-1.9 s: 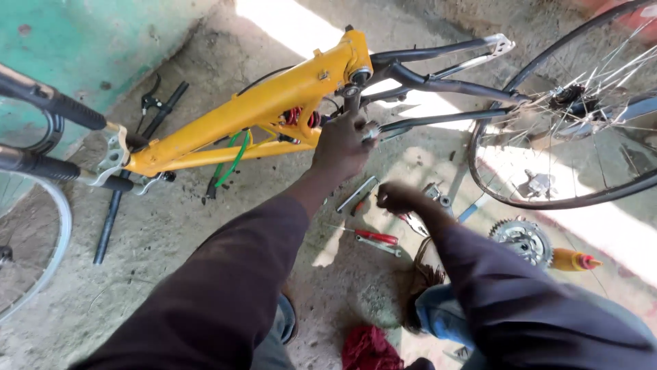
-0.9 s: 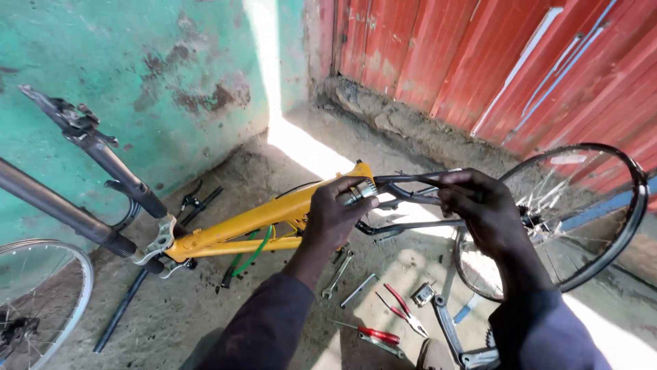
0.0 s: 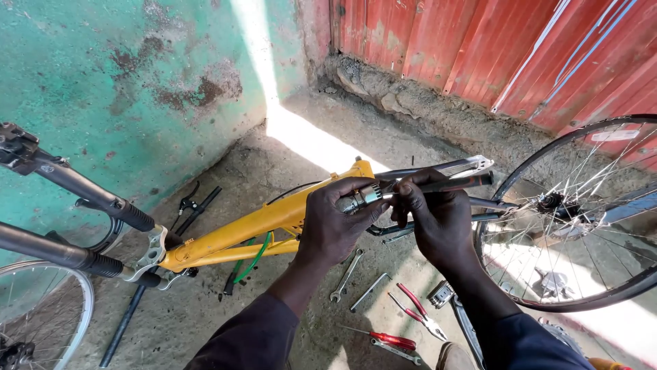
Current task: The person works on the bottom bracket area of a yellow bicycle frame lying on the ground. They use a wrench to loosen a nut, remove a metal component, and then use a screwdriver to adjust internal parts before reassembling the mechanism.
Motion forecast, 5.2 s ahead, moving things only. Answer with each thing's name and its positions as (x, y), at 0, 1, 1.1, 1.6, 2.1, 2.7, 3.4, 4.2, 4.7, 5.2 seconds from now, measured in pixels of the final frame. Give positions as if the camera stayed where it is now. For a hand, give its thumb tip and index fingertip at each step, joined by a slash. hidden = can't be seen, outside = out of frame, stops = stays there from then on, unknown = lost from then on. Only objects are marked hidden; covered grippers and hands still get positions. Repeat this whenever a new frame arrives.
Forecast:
orange and black screwdriver: (443, 186) (442, 194) (443, 198) (448, 193) (446, 194) (452, 191) (451, 185) (450, 192) (458, 191) (450, 195)
right hand: (401, 183)/(398, 190) (402, 186)/(397, 194) (399, 187)/(394, 195) (405, 180)/(401, 189) (405, 182)/(401, 192) (412, 181)/(404, 189) (420, 181)/(410, 191) (409, 190)/(408, 192) (418, 187)/(414, 191) (408, 195)/(405, 200)

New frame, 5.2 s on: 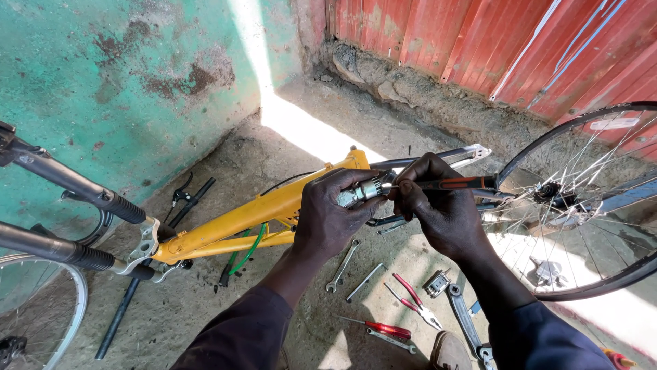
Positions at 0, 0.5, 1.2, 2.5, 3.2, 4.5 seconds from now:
L-shaped metal wrench with splined socket: (354, 194) (352, 194) (352, 194) (346, 221) (357, 195) (348, 203)
orange and black screwdriver: (447, 184) (442, 188) (438, 192) (445, 171) (424, 176) (400, 217)
left hand: (380, 199)/(378, 175) (378, 199)/(375, 175) (377, 197)/(376, 174) (348, 178)/(357, 182) (374, 192)/(375, 197) (340, 170)/(344, 198)
right hand: (403, 184)/(401, 189) (400, 190)/(399, 196) (399, 192)/(397, 197) (412, 168)/(413, 169) (394, 175)/(394, 185) (358, 213)/(367, 192)

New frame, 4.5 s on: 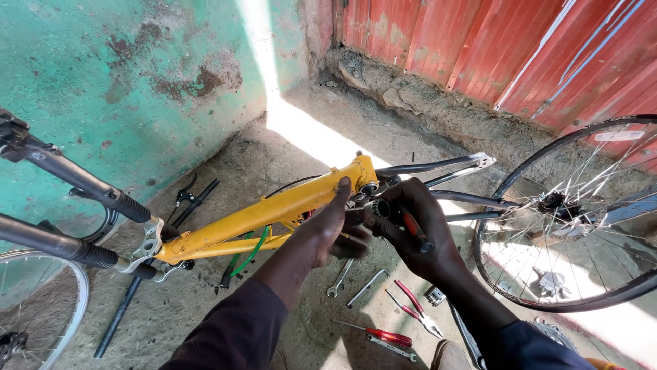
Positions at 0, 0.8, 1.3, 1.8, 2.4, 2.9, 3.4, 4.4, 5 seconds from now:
L-shaped metal wrench with splined socket: (357, 209) (314, 165) (318, 164) (318, 167) (317, 167) (413, 214) (324, 187) (408, 221) (419, 203)
orange and black screwdriver: (411, 224) (419, 215) (419, 211) (420, 210) (441, 193) (462, 218) (388, 240) (418, 238) (423, 224)
left hand: (351, 175)/(353, 203) (325, 167)/(332, 177) (328, 167)/(337, 184) (327, 166)/(337, 184) (331, 168)/(340, 182) (393, 231)/(391, 220) (310, 194)/(324, 199) (368, 202)/(367, 208) (376, 183)/(381, 194)
right hand: (368, 219)/(378, 199) (389, 204)/(389, 198) (392, 199)/(390, 201) (394, 196)/(393, 200) (428, 172)/(418, 176) (423, 187)/(416, 201) (378, 216)/(368, 213) (384, 243)/(383, 224) (399, 208)/(400, 207)

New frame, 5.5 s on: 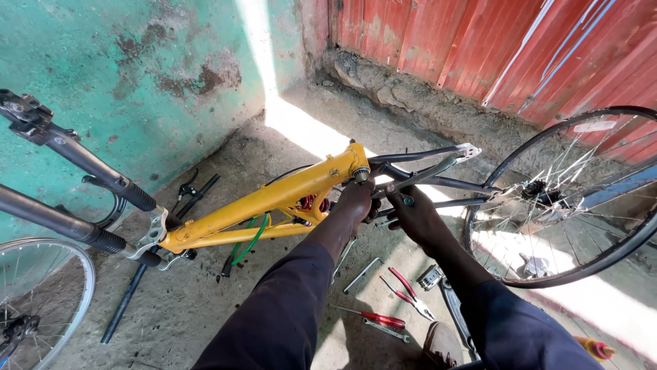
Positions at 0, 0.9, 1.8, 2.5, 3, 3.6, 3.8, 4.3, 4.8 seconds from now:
L-shaped metal wrench with splined socket: (413, 180) (410, 182) (408, 194) (414, 176) (410, 179) (411, 184) (411, 178) (411, 174) (410, 180)
orange and black screwdriver: (407, 199) (382, 246) (416, 216) (406, 226) (381, 216) (388, 208) stops
left hand: (367, 178)/(365, 189) (369, 173)/(374, 192) (372, 176)/(370, 193) (369, 167)/(374, 186) (379, 167)/(374, 179) (372, 177)/(375, 191) (377, 189)/(377, 195) stops
right hand: (388, 185)/(394, 192) (379, 238)/(380, 229) (438, 174)/(429, 186) (415, 187)/(408, 200) (368, 206)/(361, 217) (362, 198)/(361, 210) (372, 197)/(370, 209) (373, 199)/(371, 208) (370, 202)/(367, 210)

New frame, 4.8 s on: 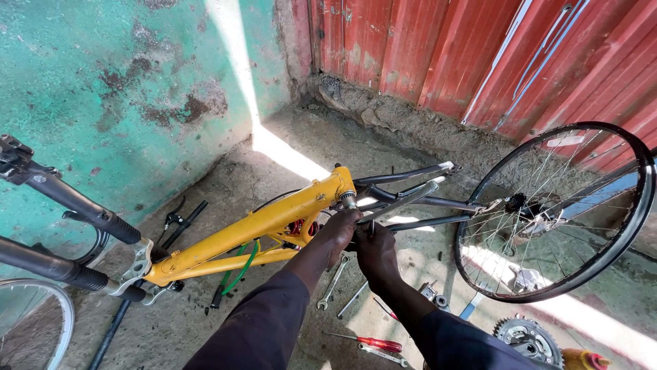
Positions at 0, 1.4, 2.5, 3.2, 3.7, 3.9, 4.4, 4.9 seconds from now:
L-shaped metal wrench with splined socket: (395, 205) (396, 211) (373, 212) (377, 242) (370, 232) (367, 221) (373, 232) (374, 220)
orange and black screwdriver: (372, 232) (446, 179) (393, 192) (429, 160) (382, 197) (380, 196) (390, 198) (400, 200)
left hand: (361, 213)/(361, 218) (354, 203)/(357, 213) (394, 207)/(386, 207) (387, 255)/(379, 248) (362, 218)/(357, 223) (348, 208)/(348, 209) (359, 209)/(359, 215) (349, 197)/(355, 209)
right hand: (356, 229)/(353, 237) (422, 176)/(436, 180) (400, 182)/(395, 177) (430, 169)/(416, 169) (381, 208)/(390, 212) (361, 229)/(373, 219) (388, 234)/(399, 222) (388, 219)/(393, 214)

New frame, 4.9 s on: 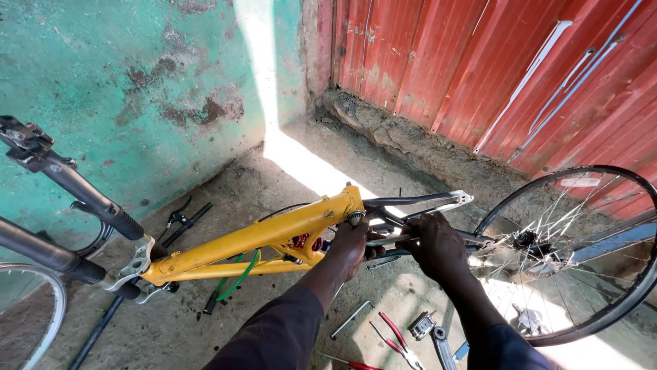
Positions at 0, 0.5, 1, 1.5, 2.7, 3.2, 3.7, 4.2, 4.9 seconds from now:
L-shaped metal wrench with splined socket: (388, 241) (393, 235) (391, 239) (409, 236) (403, 242) (408, 242) (414, 243) (410, 238) (409, 239)
orange and black screwdriver: (411, 222) (413, 223) (409, 224) (482, 164) hidden (369, 294) stops
red-handled pliers: (398, 344) (398, 344) (398, 344) (398, 344) (398, 344) (398, 344) (398, 344) (395, 326) (505, 272)
left hand: (365, 215)/(369, 227) (372, 254)/(342, 209) (367, 248)/(348, 189) (361, 241)/(353, 187) (376, 249)/(350, 192) (376, 248)/(354, 189) (379, 255)/(355, 195) (381, 251)/(353, 190) (377, 251)/(351, 189)
right hand: (402, 241)/(407, 237) (405, 238)/(411, 226) (401, 241)/(410, 230) (489, 159)/(468, 158) (431, 212)/(440, 217) (438, 216)/(442, 233) (401, 307)/(407, 317) (389, 324)/(392, 315) (534, 309)/(519, 296)

